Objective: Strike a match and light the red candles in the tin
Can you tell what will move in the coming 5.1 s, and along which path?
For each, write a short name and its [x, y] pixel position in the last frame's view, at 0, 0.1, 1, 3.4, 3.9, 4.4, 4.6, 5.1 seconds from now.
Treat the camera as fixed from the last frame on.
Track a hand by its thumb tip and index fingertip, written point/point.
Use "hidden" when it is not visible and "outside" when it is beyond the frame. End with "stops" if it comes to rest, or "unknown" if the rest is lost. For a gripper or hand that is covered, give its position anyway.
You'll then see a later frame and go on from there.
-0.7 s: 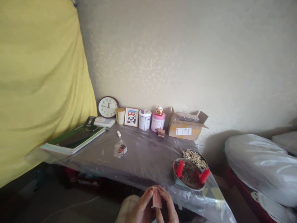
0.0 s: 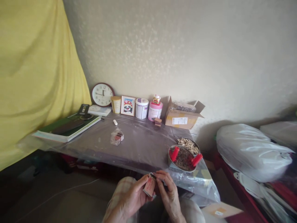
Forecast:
small reddish matchbox: [149, 186] [150, 188] [149, 193] hidden [146, 190] [145, 178] [153, 175] [156, 170]
wooden matchstick: hidden hidden hidden [165, 179] [167, 184] [166, 177] [165, 173] [180, 172]
left hand: [149, 176]/[154, 178] [150, 177]/[154, 181] [150, 180]/[154, 185] unknown
right hand: [158, 180]/[155, 178] [158, 180]/[154, 179] [156, 187]/[153, 189] [171, 184]/[164, 181] [167, 187]/[167, 188] [173, 176]/[169, 178] [172, 177]/[169, 174] [185, 184]/[184, 182]

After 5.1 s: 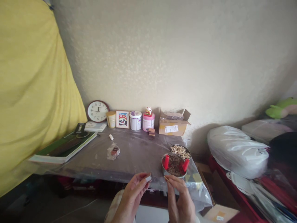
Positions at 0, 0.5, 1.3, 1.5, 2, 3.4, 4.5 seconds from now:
small reddish matchbox: [147, 178] [149, 179] [148, 181] [151, 180] [152, 180] [146, 183] [141, 187]
wooden matchstick: [165, 177] [170, 176] [169, 173] [166, 176] [159, 174] [173, 169] [173, 160]
left hand: [147, 178]/[148, 174] [148, 180]/[149, 177] [145, 179]/[149, 177] [149, 180]/[150, 179] [149, 179]/[151, 177] [143, 183]/[145, 181] [138, 186]/[140, 184]
right hand: [169, 187]/[167, 185] [174, 183]/[173, 180] [173, 176]/[172, 176] [168, 181]/[167, 182] [165, 180]/[161, 180] [176, 173]/[175, 174] [177, 162]/[175, 163]

